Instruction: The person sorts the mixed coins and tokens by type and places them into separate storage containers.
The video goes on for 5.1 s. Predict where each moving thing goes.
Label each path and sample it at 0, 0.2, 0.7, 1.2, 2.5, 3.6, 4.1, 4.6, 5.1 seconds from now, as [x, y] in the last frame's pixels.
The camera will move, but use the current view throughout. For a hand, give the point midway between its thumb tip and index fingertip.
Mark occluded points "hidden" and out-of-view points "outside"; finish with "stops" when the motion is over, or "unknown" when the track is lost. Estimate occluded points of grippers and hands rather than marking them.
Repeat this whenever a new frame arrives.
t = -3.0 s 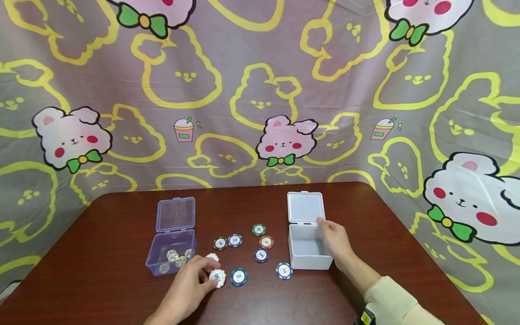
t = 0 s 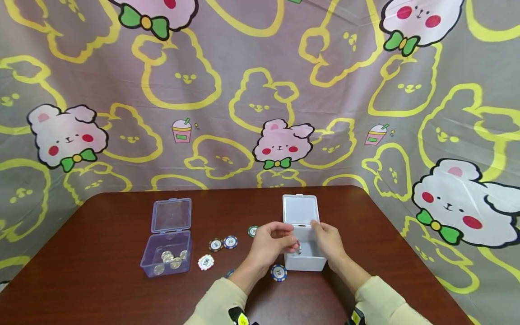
white poker chip: [297, 246] [309, 249] stops
left hand: [295, 234] [291, 238] [268, 252] [240, 255] [207, 254] [207, 263] stops

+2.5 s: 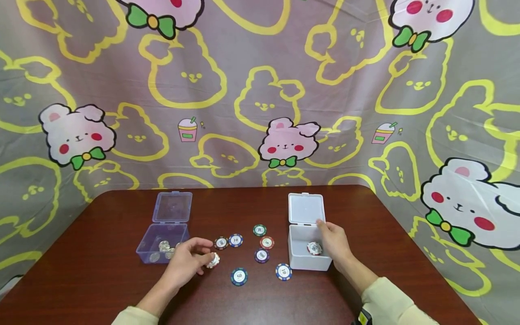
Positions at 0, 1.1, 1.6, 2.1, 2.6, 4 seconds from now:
left hand: [212, 252] [213, 261] stops

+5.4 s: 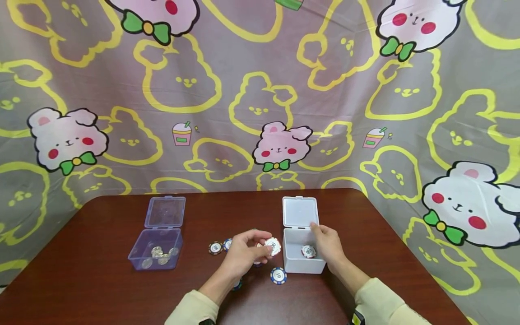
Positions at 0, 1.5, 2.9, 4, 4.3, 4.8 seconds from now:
white poker chip: [272, 246] [309, 251] stops
left hand: [272, 243] [276, 247] [216, 244] [216, 249] stops

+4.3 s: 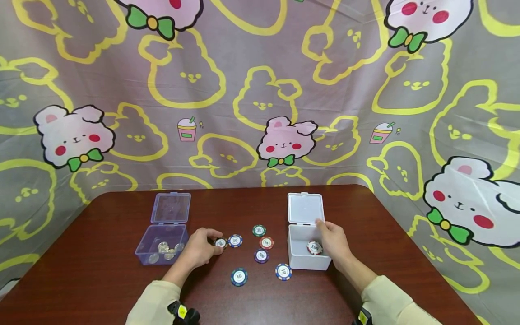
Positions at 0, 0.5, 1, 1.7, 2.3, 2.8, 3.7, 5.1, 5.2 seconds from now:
brown poker chip: [220, 243] [220, 244] [220, 245] [221, 246] [239, 249] [260, 250] [289, 241] [299, 248] [299, 248]
left hand: [221, 245] [220, 246] [220, 246] [220, 245] [237, 246] [259, 249] [287, 240] [267, 254] [262, 257]

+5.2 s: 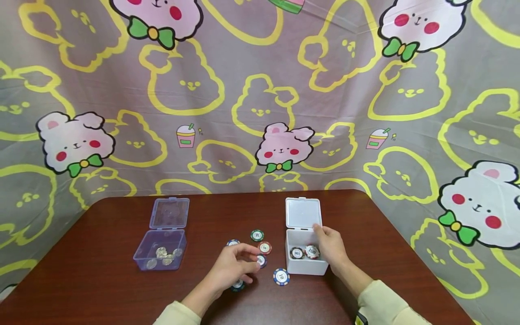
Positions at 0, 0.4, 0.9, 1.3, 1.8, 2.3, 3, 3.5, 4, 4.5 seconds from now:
teal poker chip: [237, 285] [237, 285] [237, 282] [237, 282] [236, 282] [236, 282] [236, 282] [237, 281] [235, 280] [245, 275]
left hand: [260, 261] [240, 270] [239, 278] [238, 282] [239, 286] [239, 286] [239, 286] [239, 284] [238, 280] [246, 274]

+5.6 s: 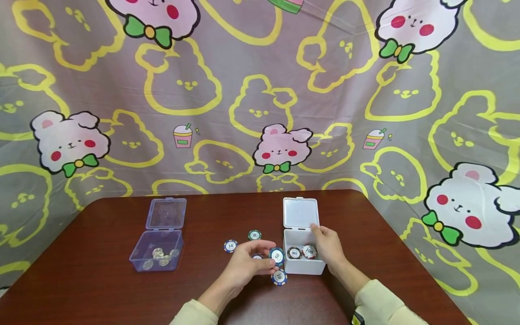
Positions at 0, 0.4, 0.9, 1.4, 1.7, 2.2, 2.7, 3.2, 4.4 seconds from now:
teal poker chip: [277, 256] [290, 250] [294, 251] stops
left hand: [275, 255] [287, 250] [292, 242] [284, 249] [272, 251] [247, 247] [231, 242] [231, 244] [234, 249]

